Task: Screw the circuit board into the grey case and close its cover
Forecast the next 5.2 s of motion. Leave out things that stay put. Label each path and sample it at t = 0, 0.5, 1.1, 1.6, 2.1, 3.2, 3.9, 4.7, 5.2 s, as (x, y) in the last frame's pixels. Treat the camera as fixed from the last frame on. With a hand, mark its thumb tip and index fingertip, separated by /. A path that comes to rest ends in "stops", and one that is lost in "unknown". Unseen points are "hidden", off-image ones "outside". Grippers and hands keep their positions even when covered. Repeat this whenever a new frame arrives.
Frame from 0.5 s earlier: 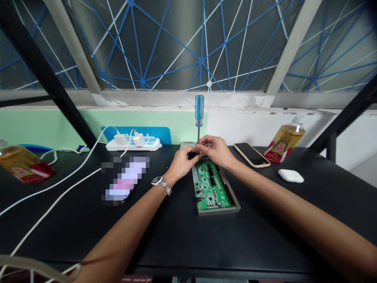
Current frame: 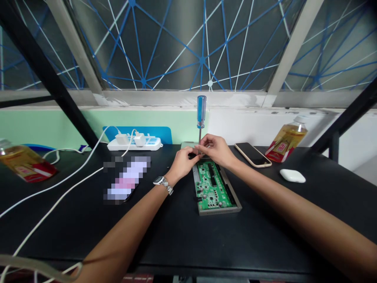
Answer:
blue-handled screwdriver: (200, 127) (203, 127) (201, 127) (198, 126) (202, 127) (201, 127) (218, 115) (277, 140) (268, 145)
left hand: (203, 156)/(201, 156) (202, 155)/(201, 157) (202, 155)/(200, 157) (201, 155)/(203, 157) (201, 156)/(204, 156) (201, 156)/(205, 158) (201, 155)/(203, 156) (214, 174)/(211, 159) (198, 171)/(205, 165)
right hand: (198, 147)/(201, 147) (197, 147)/(203, 148) (194, 142)/(197, 144) (195, 127)/(199, 126) (194, 124)/(205, 126) (196, 128)/(203, 131) (209, 113)/(206, 126) (264, 139)/(256, 150) (256, 143)/(248, 155)

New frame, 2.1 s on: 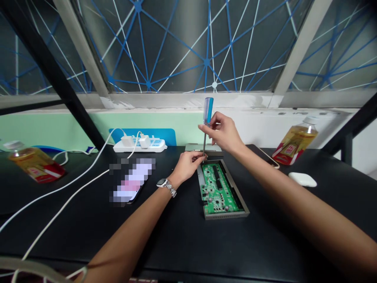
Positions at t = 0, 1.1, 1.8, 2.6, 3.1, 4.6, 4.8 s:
blue-handled screwdriver: (206, 128) (206, 129) (223, 117) (285, 142) (275, 147) (234, 139) (234, 140)
grey case with green circuit board: (220, 189) (220, 189) (220, 189) (221, 195) (215, 184) stops
left hand: (206, 157)/(208, 158) (206, 158)/(209, 160) (205, 157)/(208, 158) (219, 177)/(215, 160) (202, 173)/(209, 167) (196, 164)/(195, 163) (195, 164)/(194, 164)
right hand: (198, 125)/(210, 127) (201, 130)/(208, 132) (214, 115)/(210, 128) (271, 141)/(262, 152) (263, 145)/(255, 157) (226, 134)/(222, 147) (226, 134)/(222, 147)

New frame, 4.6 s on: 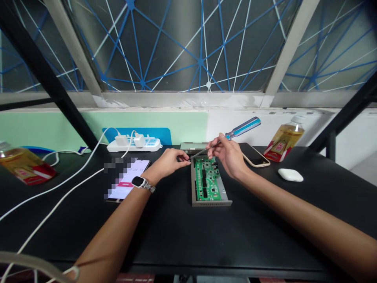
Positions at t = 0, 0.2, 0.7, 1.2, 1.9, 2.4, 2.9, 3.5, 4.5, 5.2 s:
blue-handled screwdriver: (227, 138) (227, 138) (228, 135) (222, 118) (221, 124) (217, 125) (216, 124) (217, 125) (214, 124) (213, 124)
left hand: (191, 163)/(190, 162) (190, 162)/(189, 163) (190, 161)/(189, 161) (206, 158)/(205, 158) (214, 152)/(213, 154) (215, 152)/(212, 153) (214, 150)/(213, 152) (215, 149)/(216, 149) stops
right hand: (219, 133)/(215, 145) (219, 133)/(215, 145) (219, 132)/(214, 145) (213, 118)/(212, 135) (213, 125)/(214, 141) (210, 132)/(211, 138) (210, 137)/(214, 137) (213, 138)/(212, 137) (212, 138)/(214, 138) (209, 136)/(212, 136)

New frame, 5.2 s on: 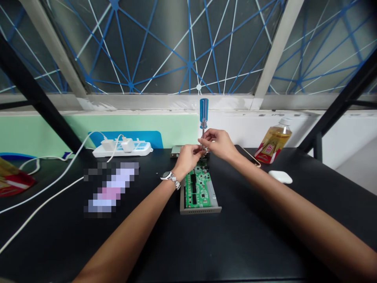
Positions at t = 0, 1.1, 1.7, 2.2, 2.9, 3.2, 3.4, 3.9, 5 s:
blue-handled screwdriver: (203, 128) (206, 128) (206, 128) (205, 129) (204, 129) (204, 129) (203, 130) (186, 148) (199, 140)
left hand: (207, 152)/(207, 154) (206, 152)/(210, 154) (206, 152)/(209, 156) (206, 152)/(209, 157) (206, 152)/(209, 157) (206, 152)/(209, 157) (201, 154)/(204, 153) (158, 157)/(160, 158) (164, 171)/(168, 162)
right hand: (199, 140)/(202, 141) (200, 127)/(207, 128) (199, 127)/(198, 130) (199, 129)/(198, 128) (199, 129)/(198, 129) (200, 128)/(202, 134) (196, 137)/(198, 141) (172, 150)/(168, 162) (187, 140)/(185, 149)

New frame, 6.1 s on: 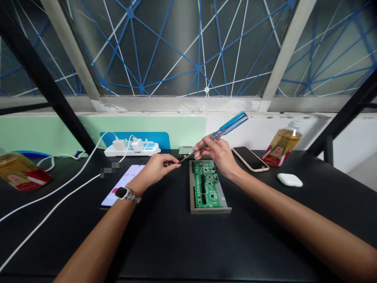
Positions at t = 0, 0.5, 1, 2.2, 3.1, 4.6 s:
blue-handled screwdriver: (216, 137) (215, 137) (216, 136) (200, 129) (197, 130) (196, 130)
left hand: (180, 165)/(180, 165) (180, 166)/(180, 166) (181, 165)/(181, 166) (199, 159)/(198, 160) (198, 157)/(199, 158) (198, 154)/(198, 155)
right hand: (204, 137)/(202, 146) (204, 138)/(203, 147) (204, 138)/(203, 146) (193, 133)/(194, 144) (195, 143)/(194, 143) (194, 143)/(197, 143)

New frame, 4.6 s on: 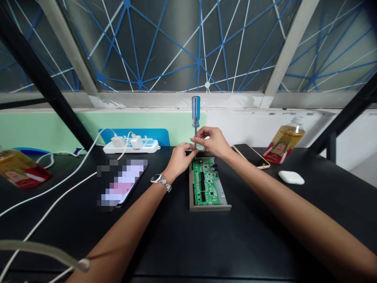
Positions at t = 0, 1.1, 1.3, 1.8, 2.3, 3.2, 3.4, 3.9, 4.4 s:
right hand: (193, 140)/(196, 140) (193, 139)/(195, 138) (193, 139)/(194, 139) (194, 139)/(193, 138) (192, 141)/(190, 140) (186, 127)/(197, 127) (186, 127)/(189, 128) (192, 126)/(201, 133) (191, 126)/(199, 129)

